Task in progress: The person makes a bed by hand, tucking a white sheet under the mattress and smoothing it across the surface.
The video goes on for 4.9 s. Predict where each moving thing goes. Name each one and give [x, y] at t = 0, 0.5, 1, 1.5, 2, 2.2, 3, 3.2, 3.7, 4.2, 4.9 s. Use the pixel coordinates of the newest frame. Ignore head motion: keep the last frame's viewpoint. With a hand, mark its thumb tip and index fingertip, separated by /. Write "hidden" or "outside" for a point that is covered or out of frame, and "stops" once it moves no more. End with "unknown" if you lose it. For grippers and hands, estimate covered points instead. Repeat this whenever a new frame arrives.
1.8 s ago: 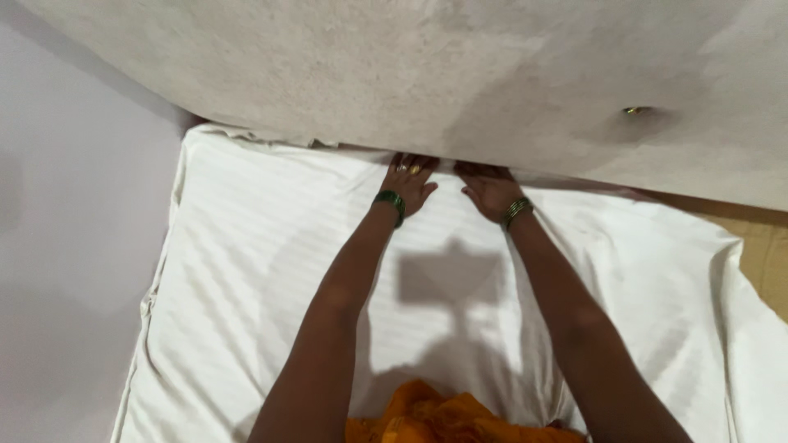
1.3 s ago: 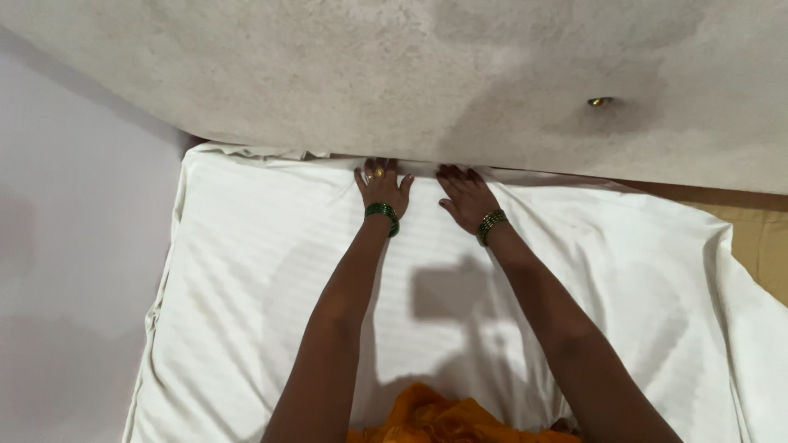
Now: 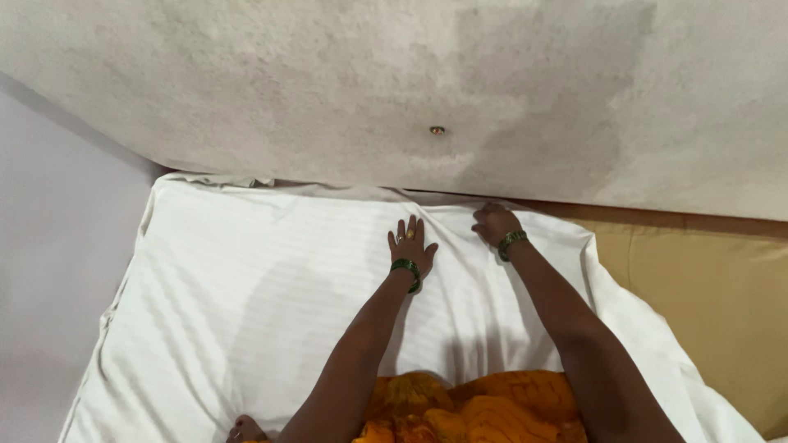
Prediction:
left hand: [435, 245]/[419, 220] [434, 237]/[418, 213] [439, 234]/[426, 209] [445, 226]/[429, 200] [443, 229]/[428, 201] [446, 230]/[429, 202] [450, 233]/[429, 199] [457, 234]/[435, 197] [454, 232]/[431, 193] [458, 225]/[430, 189] [454, 220]/[433, 185]
right hand: [474, 229]/[479, 224] [486, 207]/[490, 206] [485, 213]/[484, 209] [480, 212]/[479, 203] [476, 215]/[475, 208] [468, 214]/[475, 208] [494, 211]/[494, 208] [503, 221]/[515, 212] [515, 195]/[525, 195] [513, 179]/[523, 176] [457, 207]/[461, 185]

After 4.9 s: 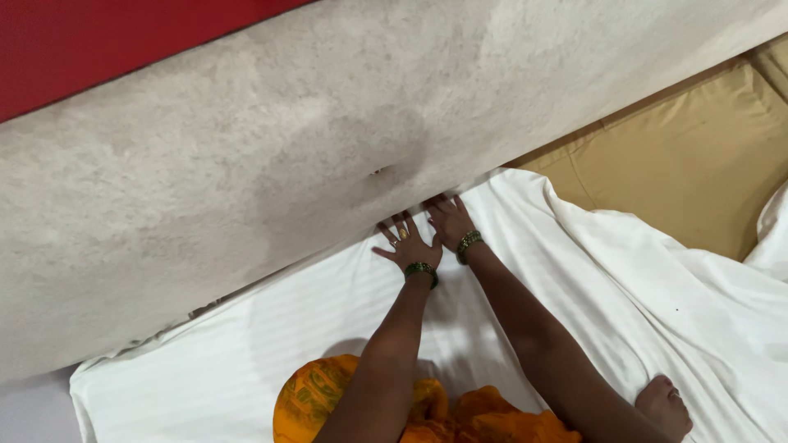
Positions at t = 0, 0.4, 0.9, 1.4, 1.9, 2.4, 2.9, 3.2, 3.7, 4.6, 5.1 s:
white bed sheet: [462, 326] [456, 324] [451, 311] [449, 312] [446, 310] [442, 310] [447, 316] [453, 319] [482, 315] [493, 311] [498, 295]
left hand: [438, 235]/[401, 210] [436, 232]/[408, 206] [433, 218]/[407, 184] [423, 218]/[403, 188] [406, 214]/[394, 193] [409, 209]/[408, 183] [423, 215]/[406, 188] [437, 211]/[416, 182] [442, 214]/[417, 184] stops
right hand: [432, 221]/[426, 199] [428, 220]/[428, 199] [418, 203]/[420, 188] [414, 210]/[411, 189] [414, 204]/[418, 182] [406, 213]/[403, 185] [412, 210]/[399, 184] [428, 199]/[420, 178] [526, 205]/[534, 209] [561, 194]/[571, 192] [576, 124]/[584, 127]

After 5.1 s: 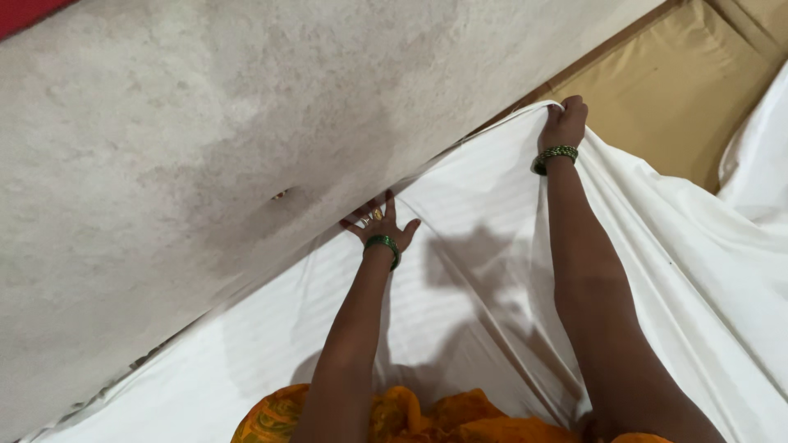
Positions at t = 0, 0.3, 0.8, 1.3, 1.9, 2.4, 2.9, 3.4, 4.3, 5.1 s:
white bed sheet: [486, 295] [481, 292] [466, 301] [455, 302] [454, 301] [448, 305] [449, 305] [454, 306] [484, 295] [490, 295]
left hand: [418, 221]/[388, 191] [421, 220]/[390, 190] [421, 220]/[391, 188] [422, 221]/[391, 188] [421, 219]/[390, 186] [415, 214]/[397, 183] [409, 211]/[400, 185] [430, 233]/[393, 183] [443, 247]/[406, 189] [457, 231]/[411, 194]
right hand: [554, 104]/[563, 107] [541, 117]/[553, 117] [455, 199]/[455, 176] [426, 170]/[427, 168] [416, 182]/[419, 166] [408, 184]/[412, 162] [405, 191]/[403, 170] [404, 199]/[401, 183] [483, 157]/[492, 152] [477, 154]/[490, 164]

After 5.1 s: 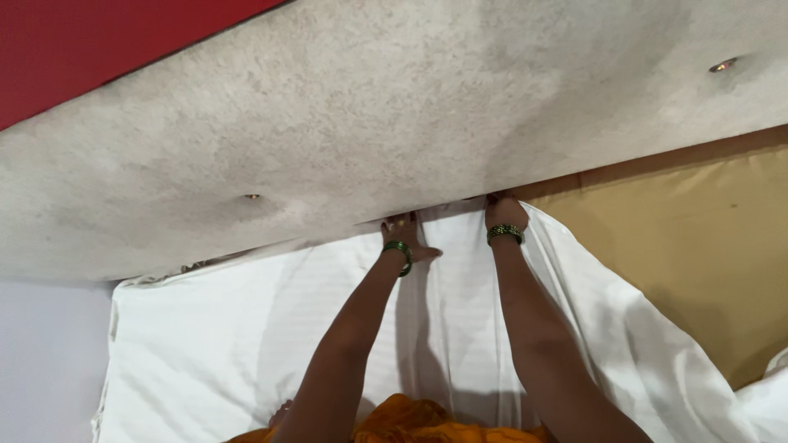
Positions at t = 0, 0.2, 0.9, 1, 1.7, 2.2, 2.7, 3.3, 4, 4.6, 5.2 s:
white bed sheet: [449, 326] [453, 324] [461, 323] [458, 325] [514, 320] [505, 314] [500, 330] [502, 333] [488, 330] [501, 354] [558, 359]
left hand: [439, 256]/[413, 208] [451, 247]/[429, 203] [463, 251]/[443, 201] [462, 253]/[445, 202] [514, 254]/[514, 190] [503, 246]/[503, 181] [491, 248]/[502, 187] [502, 245]/[500, 194] [498, 249]/[502, 187] [487, 253]/[489, 184] [490, 257]/[487, 189]
right hand: [489, 195]/[499, 209] [488, 195]/[499, 210] [485, 197]/[497, 205] [489, 201]/[499, 206] [552, 181]/[557, 178] [544, 176]/[550, 174] [500, 220]/[508, 196] [508, 213]/[513, 192] [493, 209]/[501, 187] [500, 221]/[495, 207] [684, 297]/[704, 299]

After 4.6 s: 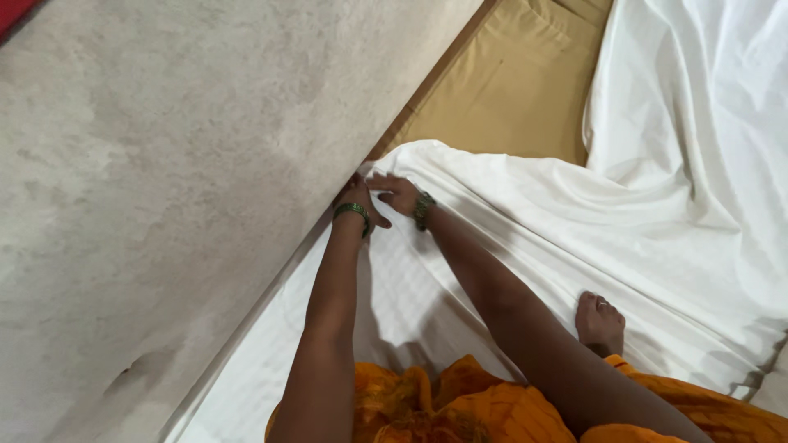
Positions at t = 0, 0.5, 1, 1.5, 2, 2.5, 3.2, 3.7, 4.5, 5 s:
white bed sheet: [456, 308] [498, 279] [486, 241] [471, 246] [459, 272] [440, 272] [434, 282] [437, 278] [451, 311] [453, 323]
left hand: [390, 230]/[354, 169] [394, 232]/[355, 174] [394, 234]/[352, 177] [390, 236]/[349, 177] [390, 238]/[347, 179] [389, 243]/[350, 184] [390, 246]/[347, 193] [388, 248]/[349, 189] [386, 242]/[341, 195] [397, 233]/[367, 205]
right hand: [385, 197]/[373, 187] [550, 171]/[562, 164] [516, 41]/[533, 38] [498, 100]/[509, 75] [424, 132]/[434, 128] [423, 129]/[436, 130] [420, 119]/[426, 105] [426, 128]/[435, 116] [401, 209]/[410, 182] [425, 231]/[431, 205]

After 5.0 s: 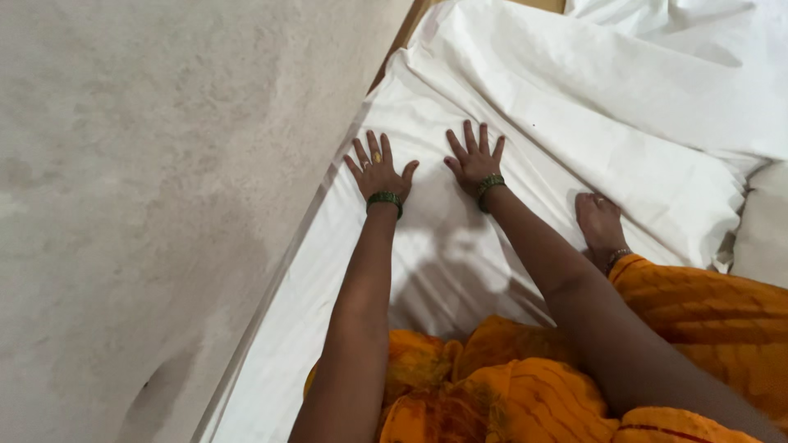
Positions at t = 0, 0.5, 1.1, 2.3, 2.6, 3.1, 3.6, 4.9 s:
white bed sheet: [480, 252] [465, 248] [461, 254] [487, 207] [503, 199] [510, 176] [507, 177] [556, 167]
left hand: [416, 162]/[381, 135] [410, 153]/[377, 128] [406, 185]/[377, 159] [412, 179]/[378, 160] [444, 133]/[408, 120] [440, 119]/[405, 101] [446, 112]/[406, 94] [475, 120]/[403, 93]
right hand: [445, 160]/[449, 132] [442, 149]/[446, 123] [439, 160]/[448, 128] [423, 128]/[418, 96] [431, 138]/[418, 110] [477, 60]/[471, 52] [458, 45]/[456, 41] outside

